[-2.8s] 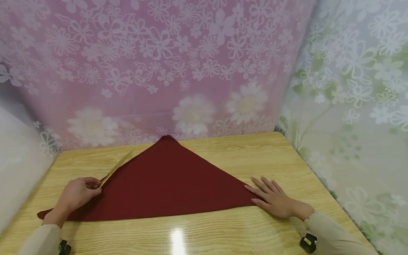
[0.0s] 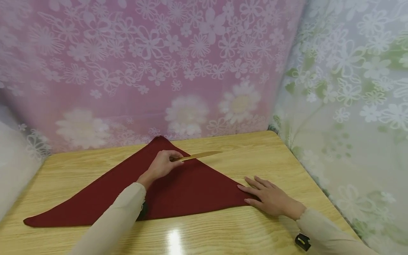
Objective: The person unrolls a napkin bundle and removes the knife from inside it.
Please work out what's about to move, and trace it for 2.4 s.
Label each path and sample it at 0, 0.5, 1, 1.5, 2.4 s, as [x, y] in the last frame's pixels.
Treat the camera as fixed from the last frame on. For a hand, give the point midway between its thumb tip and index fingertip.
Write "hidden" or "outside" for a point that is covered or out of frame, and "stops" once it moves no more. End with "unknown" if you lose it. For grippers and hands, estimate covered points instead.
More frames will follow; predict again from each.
gold table knife: [191, 157] [209, 157] [216, 158] [221, 157] [226, 159]
left hand: [188, 160] [206, 157] [214, 157] [218, 156] [223, 159]

